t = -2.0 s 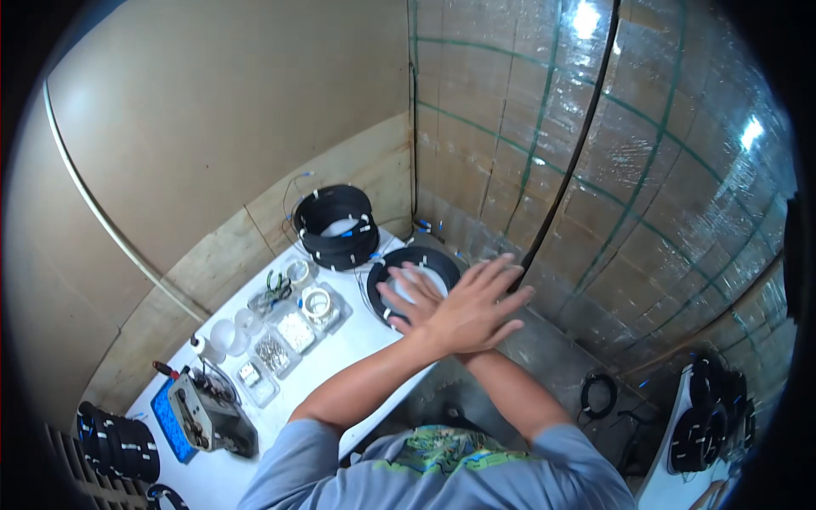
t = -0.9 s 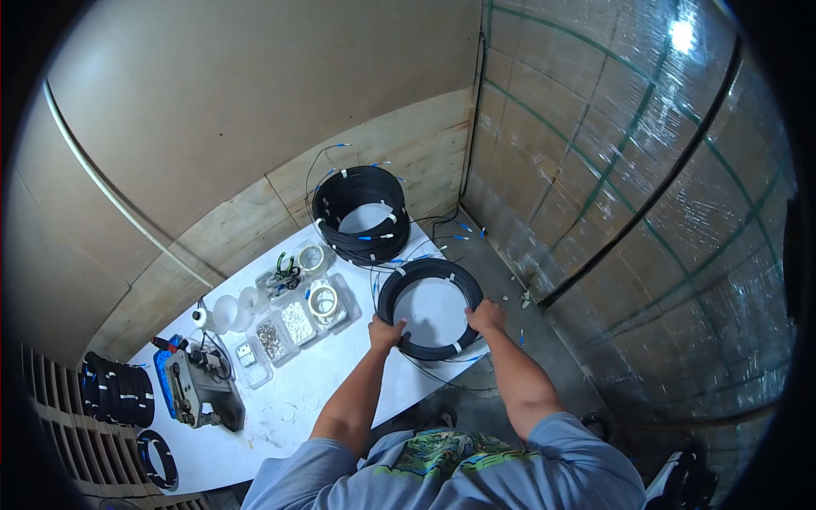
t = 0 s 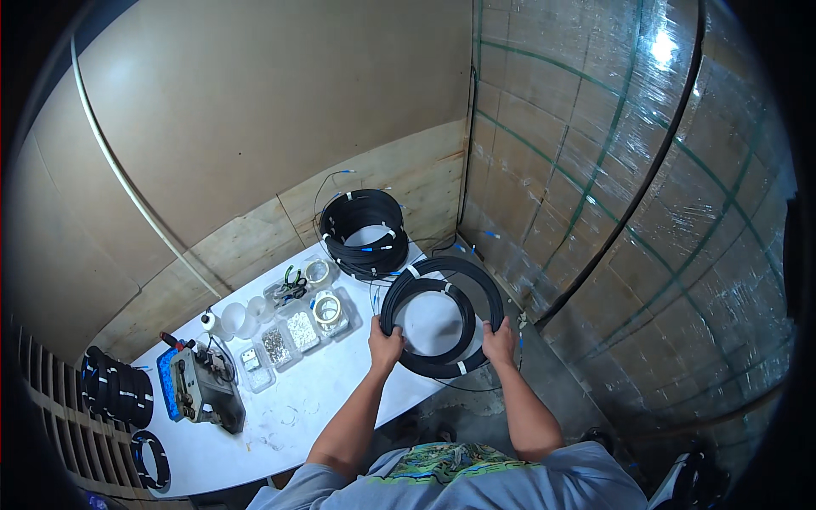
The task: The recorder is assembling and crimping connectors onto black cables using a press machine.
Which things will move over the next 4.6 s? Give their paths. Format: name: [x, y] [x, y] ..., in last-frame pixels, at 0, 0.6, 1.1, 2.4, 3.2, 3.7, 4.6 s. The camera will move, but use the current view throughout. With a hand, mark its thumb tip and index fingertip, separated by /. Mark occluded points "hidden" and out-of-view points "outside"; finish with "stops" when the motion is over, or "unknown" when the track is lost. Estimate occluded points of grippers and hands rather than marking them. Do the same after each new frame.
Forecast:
black cable coil with white tape and blue connectors: [441, 316] [403, 301] [347, 322] [331, 356] [346, 377] [346, 382] [344, 399]
left hand: [398, 325]/[390, 320] [354, 327]/[350, 332] [300, 359]/[297, 363] [280, 362]/[277, 362] [294, 375]/[290, 378] [296, 380]/[293, 383] [306, 400]/[305, 398]
right hand: [484, 322]/[504, 316] [498, 309]/[530, 293] [394, 355]/[397, 356] [374, 385]/[380, 378] [388, 410]/[395, 403] [389, 411]/[395, 405] [375, 417]/[380, 408]

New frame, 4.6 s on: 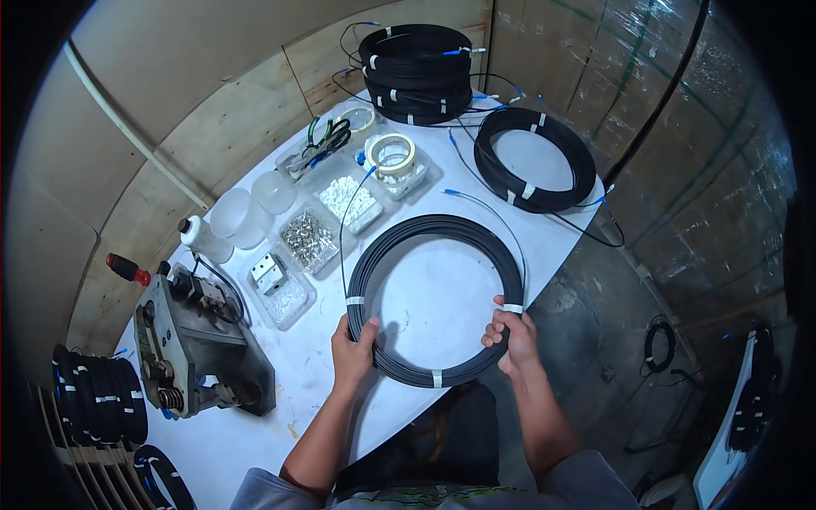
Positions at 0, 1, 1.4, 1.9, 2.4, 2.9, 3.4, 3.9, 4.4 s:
black cable coil with white tape and blue connectors: [435, 301] [451, 319] [446, 314] [446, 315] [444, 325] [445, 313] [449, 328] [443, 317] [454, 321]
left hand: [375, 319]/[370, 317] [387, 336]/[367, 328] [384, 333]/[367, 298] [387, 338]/[369, 307] [386, 353]/[368, 323] [385, 336]/[357, 305] [391, 353]/[364, 324] [386, 344]/[362, 311] [413, 358]/[386, 331]
right hand: [497, 313]/[497, 299] [505, 321]/[518, 300] [502, 309]/[513, 289] [505, 309]/[516, 284] [505, 325]/[515, 297] [504, 309]/[515, 281] [509, 331]/[520, 299] [504, 310]/[519, 279] [508, 322]/[531, 296]

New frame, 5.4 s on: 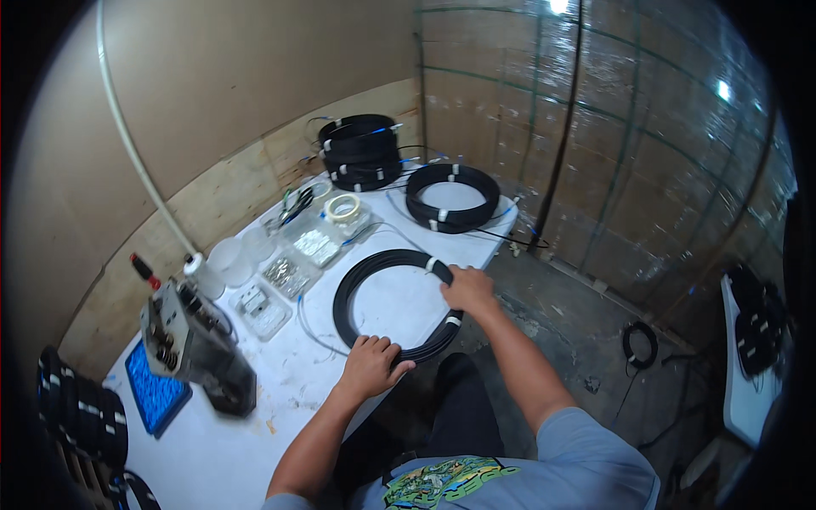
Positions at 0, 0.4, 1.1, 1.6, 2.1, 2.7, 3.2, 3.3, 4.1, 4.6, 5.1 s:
black cable coil with white tape and blue connectors: [398, 307] [407, 313] [420, 314] [418, 281] [388, 254] [393, 293] [395, 296] [394, 297] [393, 296] [385, 297] [392, 298]
left hand: [412, 368]/[394, 357] [451, 362]/[431, 355] [407, 264]/[405, 249] [412, 233]/[401, 224] [344, 219]/[334, 218] [341, 305]/[328, 316] [342, 307]/[327, 309] [346, 307]/[332, 310] [342, 303]/[332, 309] [334, 305]/[324, 308] [344, 305]/[333, 307]
right hand: [443, 287]/[451, 273] [428, 270]/[424, 252] [434, 269]/[430, 249] [432, 228]/[428, 201] [432, 221]/[440, 193] [423, 258]/[426, 248] [407, 240]/[417, 245] [395, 239]/[405, 246] [333, 281]/[333, 281] [408, 258]/[403, 244] [385, 246]/[388, 243]

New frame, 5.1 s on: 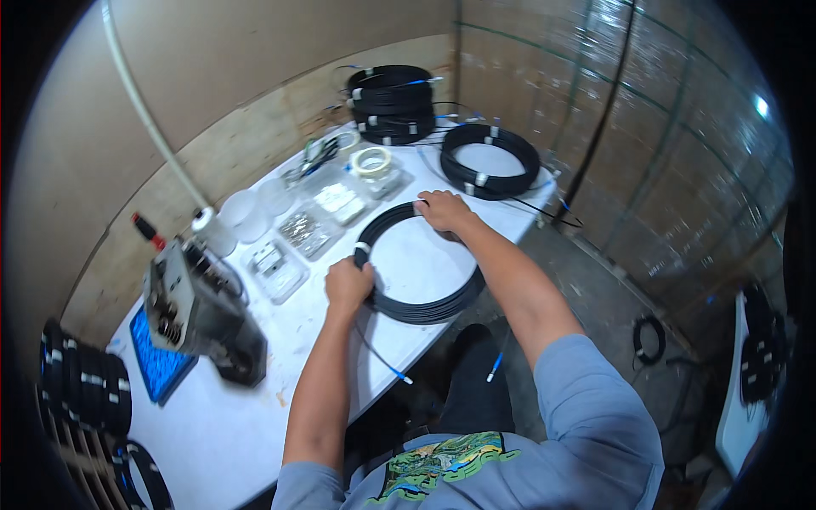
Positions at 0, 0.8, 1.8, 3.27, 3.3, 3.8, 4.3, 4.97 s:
black cable coil with white tape and blue connectors: [420, 261] [422, 262] [392, 281] [375, 288] [376, 289] [381, 288] stops
left hand: [367, 265]/[355, 266] [315, 335]/[312, 330] [260, 374]/[259, 372] [236, 369]/[238, 362] stops
right hand: [416, 205]/[420, 201] [328, 311]/[329, 307] [277, 364]/[267, 359] [284, 341]/[263, 343] stops

